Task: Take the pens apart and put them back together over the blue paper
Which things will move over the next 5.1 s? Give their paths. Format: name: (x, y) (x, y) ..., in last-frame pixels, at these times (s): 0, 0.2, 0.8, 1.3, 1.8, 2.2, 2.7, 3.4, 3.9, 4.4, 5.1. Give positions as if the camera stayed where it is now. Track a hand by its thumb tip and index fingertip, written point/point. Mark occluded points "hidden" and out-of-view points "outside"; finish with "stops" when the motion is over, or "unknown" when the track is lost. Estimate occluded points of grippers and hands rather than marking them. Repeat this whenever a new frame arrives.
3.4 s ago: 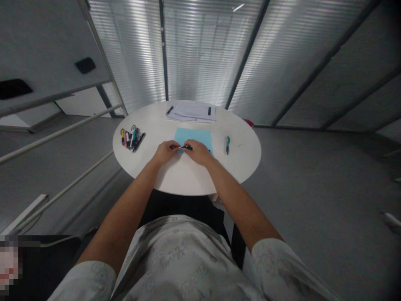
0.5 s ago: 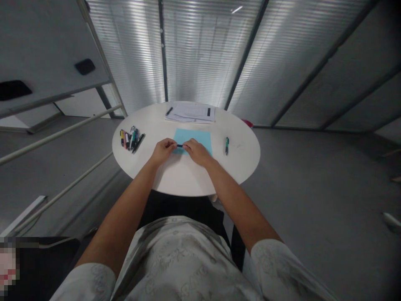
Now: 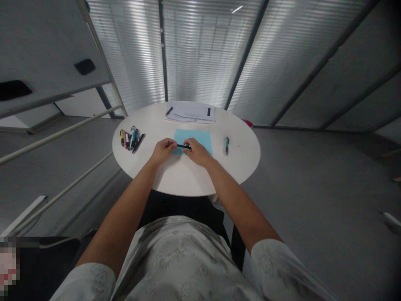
black click pen: (187, 147) (187, 147) (185, 146) (187, 138) (190, 137) (191, 139) (202, 138) (203, 140) (204, 141) (204, 138) (200, 144)
small silver pen tip: (175, 145) (175, 145) (175, 145) (172, 140) (176, 143) (177, 146) (187, 144) (189, 145) (190, 147) (192, 138) (191, 151)
left hand: (177, 145)/(176, 146) (177, 145)/(176, 146) (176, 144)/(175, 145) (173, 139)/(171, 139) (178, 145)/(176, 144) (179, 148)/(178, 146) (176, 153)/(179, 150) stops
right hand: (184, 149)/(183, 146) (184, 148)/(184, 146) (183, 147)/(181, 147) (194, 136)/(195, 134) (197, 130)/(198, 135) (195, 131)/(194, 135) (217, 127)/(207, 134) (218, 128)/(212, 136) (211, 125)/(205, 132) (194, 134)/(198, 136) (191, 144)/(192, 149)

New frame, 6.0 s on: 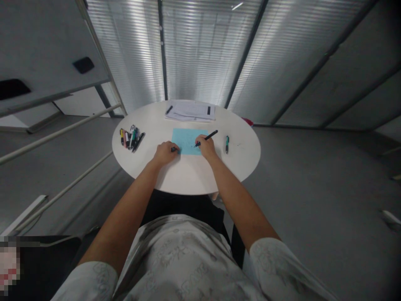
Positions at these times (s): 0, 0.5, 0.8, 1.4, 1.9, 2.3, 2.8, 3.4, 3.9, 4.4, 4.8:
black click pen: (202, 141) (201, 143) (202, 145) (210, 135) (223, 132) (222, 136) (223, 138) (225, 137) (224, 141) stops
small silver pen tip: (198, 152) (203, 156) (204, 159) hidden hidden hidden hidden hidden hidden hidden hidden
left hand: (176, 151)/(179, 150) (176, 151)/(179, 150) (176, 151)/(178, 150) (176, 151)/(178, 151) (175, 151)/(178, 150) (175, 151)/(178, 150) (175, 151)/(178, 150) (175, 151)/(178, 151) (174, 152)/(178, 151) (154, 138)/(152, 134) (145, 141)/(143, 138)

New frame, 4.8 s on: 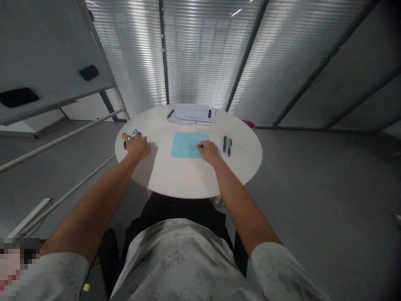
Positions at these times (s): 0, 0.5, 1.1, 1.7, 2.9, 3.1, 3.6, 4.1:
black capped pen: (144, 142) (146, 140) (150, 141) (191, 146) (186, 144) stops
left hand: (147, 145)/(144, 142) (149, 145)/(149, 142) (151, 143)/(150, 141) (187, 148)/(191, 146) (173, 143)/(173, 142) stops
right hand: (201, 147)/(198, 147) (201, 147)/(198, 147) (201, 147)/(198, 147) (195, 138)/(194, 143) stops

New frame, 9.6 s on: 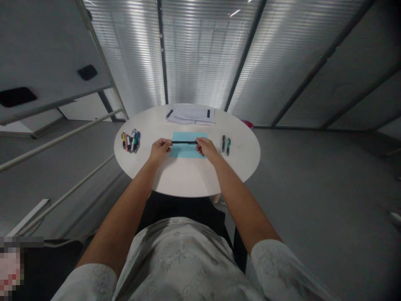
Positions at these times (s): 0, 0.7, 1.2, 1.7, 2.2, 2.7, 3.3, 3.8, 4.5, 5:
black capped pen: (185, 143) (185, 142) (185, 143) (185, 143) (188, 141) (193, 136) (190, 140) (193, 142) (200, 142) (204, 138)
thin pen refill with tip: hidden hidden hidden hidden (171, 141) (172, 147) (171, 142) (172, 147) (168, 149) (168, 149)
left hand: (172, 141)/(171, 143) (172, 141)/(171, 143) (171, 141)/(171, 143) (171, 141)/(170, 142) (169, 140)/(168, 142) (172, 144)/(172, 144) (168, 143)/(171, 142) (169, 145)/(171, 142) (159, 139)/(159, 139) (160, 141)/(160, 139)
right hand: (195, 139)/(196, 143) (194, 141)/(195, 141) (194, 141)/(194, 140) (195, 143)/(195, 139) (198, 138)/(198, 139) (203, 135)/(202, 136) (200, 136)/(200, 137) (202, 138)/(201, 139) (209, 136)/(206, 135) (215, 134)/(212, 132)

